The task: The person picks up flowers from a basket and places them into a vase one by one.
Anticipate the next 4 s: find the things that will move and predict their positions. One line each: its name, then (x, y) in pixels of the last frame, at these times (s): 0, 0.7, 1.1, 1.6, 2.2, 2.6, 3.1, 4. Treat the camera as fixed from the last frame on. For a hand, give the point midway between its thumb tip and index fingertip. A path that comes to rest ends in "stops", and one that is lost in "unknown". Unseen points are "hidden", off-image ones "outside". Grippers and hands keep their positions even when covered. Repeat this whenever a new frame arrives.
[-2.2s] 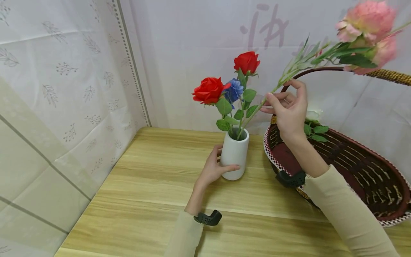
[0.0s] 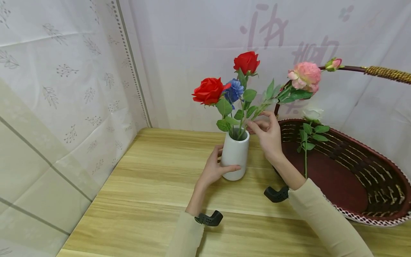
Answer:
pink peony stem: (287, 91) (281, 92) (278, 92) (276, 90) (279, 92) stops
right hand: (249, 117) (245, 120) (245, 120) (243, 120) (243, 122) (247, 124) (252, 126) (284, 119)

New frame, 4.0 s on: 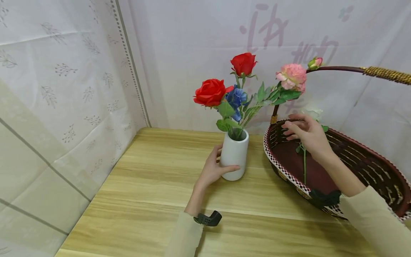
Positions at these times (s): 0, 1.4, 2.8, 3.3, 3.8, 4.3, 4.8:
white rose stem: (304, 147) (304, 147) (304, 147) (307, 135) (311, 130) (320, 123) (329, 118)
right hand: (283, 120) (311, 130) (303, 146) (304, 147) (305, 139) (312, 131) (319, 123)

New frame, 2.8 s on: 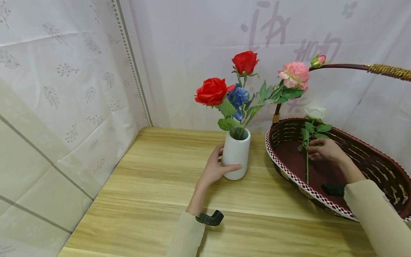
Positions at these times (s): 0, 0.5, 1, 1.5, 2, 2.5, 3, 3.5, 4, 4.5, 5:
white rose stem: (309, 136) (309, 135) (313, 130) (322, 123) (331, 118) (329, 114) (325, 115) (316, 121) (315, 118) (328, 110) (336, 98)
right hand: (305, 145) (307, 146) (308, 138) (315, 130) (322, 122) (319, 118) (313, 119) (300, 127) (294, 129) (302, 118) (308, 106)

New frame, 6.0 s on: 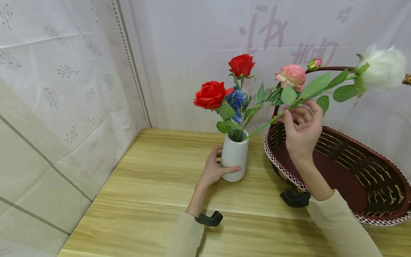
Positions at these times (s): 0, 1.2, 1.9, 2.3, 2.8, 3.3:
white rose stem: (307, 98) (282, 110) (275, 112) stops
right hand: (290, 105) (259, 122) (254, 125) (252, 126) (250, 128) (248, 133)

